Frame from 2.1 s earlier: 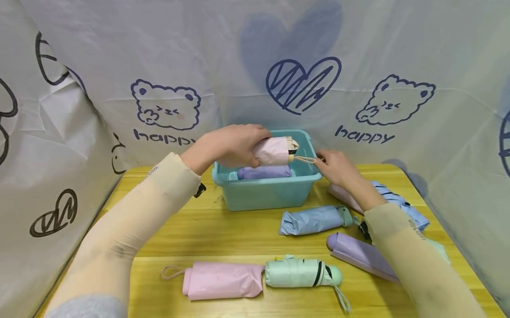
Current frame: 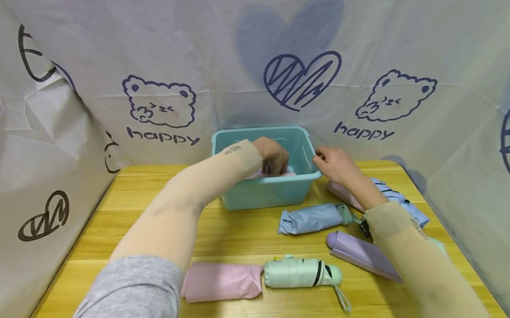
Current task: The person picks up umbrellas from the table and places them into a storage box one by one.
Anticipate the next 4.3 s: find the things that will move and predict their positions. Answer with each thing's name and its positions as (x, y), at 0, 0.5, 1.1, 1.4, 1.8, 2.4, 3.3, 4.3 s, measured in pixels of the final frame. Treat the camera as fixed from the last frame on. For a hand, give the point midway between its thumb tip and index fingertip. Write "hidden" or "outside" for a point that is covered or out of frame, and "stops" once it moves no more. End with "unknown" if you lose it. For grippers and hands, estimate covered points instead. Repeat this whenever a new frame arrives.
left hand: (274, 179) (275, 177) (289, 148) (286, 132) (263, 129) (245, 174) (242, 253) (233, 277)

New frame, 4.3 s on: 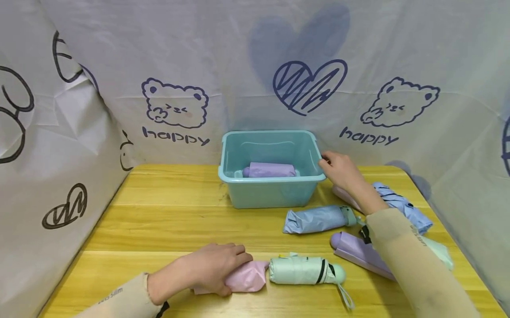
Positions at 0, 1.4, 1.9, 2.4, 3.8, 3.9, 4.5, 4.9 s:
pink sleeved umbrella with loop strap: (229, 277) (237, 252) (247, 216) (253, 189) (270, 154) (271, 154) (276, 147) (281, 150)
left hand: (239, 272) (246, 247) (255, 212) (260, 188) (271, 158) (273, 158) (279, 150) (283, 152)

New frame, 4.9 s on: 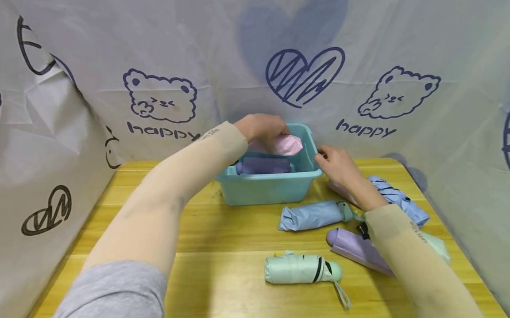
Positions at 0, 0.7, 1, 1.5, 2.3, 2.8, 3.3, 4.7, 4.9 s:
pink sleeved umbrella with loop strap: (275, 146) (271, 154) (267, 157) (267, 157) (261, 158) stops
left hand: (277, 148) (271, 155) (266, 156) (265, 157) (276, 135) (287, 122) (277, 145) (292, 228) (296, 240)

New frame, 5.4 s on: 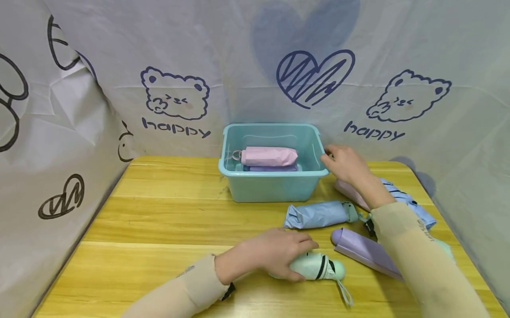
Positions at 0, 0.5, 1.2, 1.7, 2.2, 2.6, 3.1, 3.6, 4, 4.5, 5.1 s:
mint umbrella with black stripes: (307, 267) (307, 267) (307, 268) (306, 262) (305, 252) (300, 236) (291, 209) (284, 178) (285, 156) (289, 145) (283, 147)
left hand: (306, 257) (303, 263) (303, 262) (300, 257) (299, 248) (295, 233) (286, 209) (278, 181) (280, 161) (286, 149) (281, 151)

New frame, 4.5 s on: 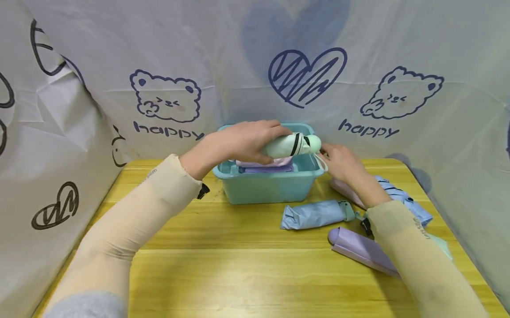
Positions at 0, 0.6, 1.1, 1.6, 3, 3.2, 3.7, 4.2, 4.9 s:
mint umbrella with black stripes: (283, 146) (277, 147) (271, 155) (267, 161) (266, 166) stops
left hand: (280, 150) (275, 151) (270, 156) (269, 162) (271, 140) (270, 131) (246, 119) (215, 134) (216, 160)

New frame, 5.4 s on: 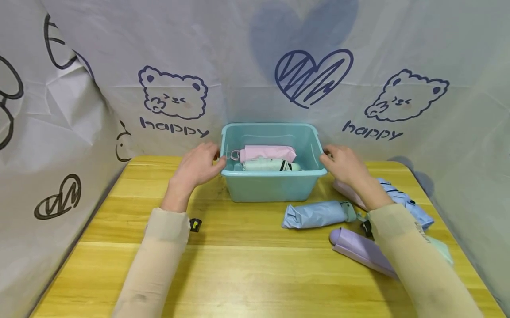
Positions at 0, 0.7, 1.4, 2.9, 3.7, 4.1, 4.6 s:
purple sleeved umbrella: (365, 252) (365, 252) (365, 252) (367, 250) (351, 228) (338, 208) (330, 181)
right hand: (317, 152) (328, 153) (339, 199) (355, 244) (340, 224) (331, 206) (324, 182)

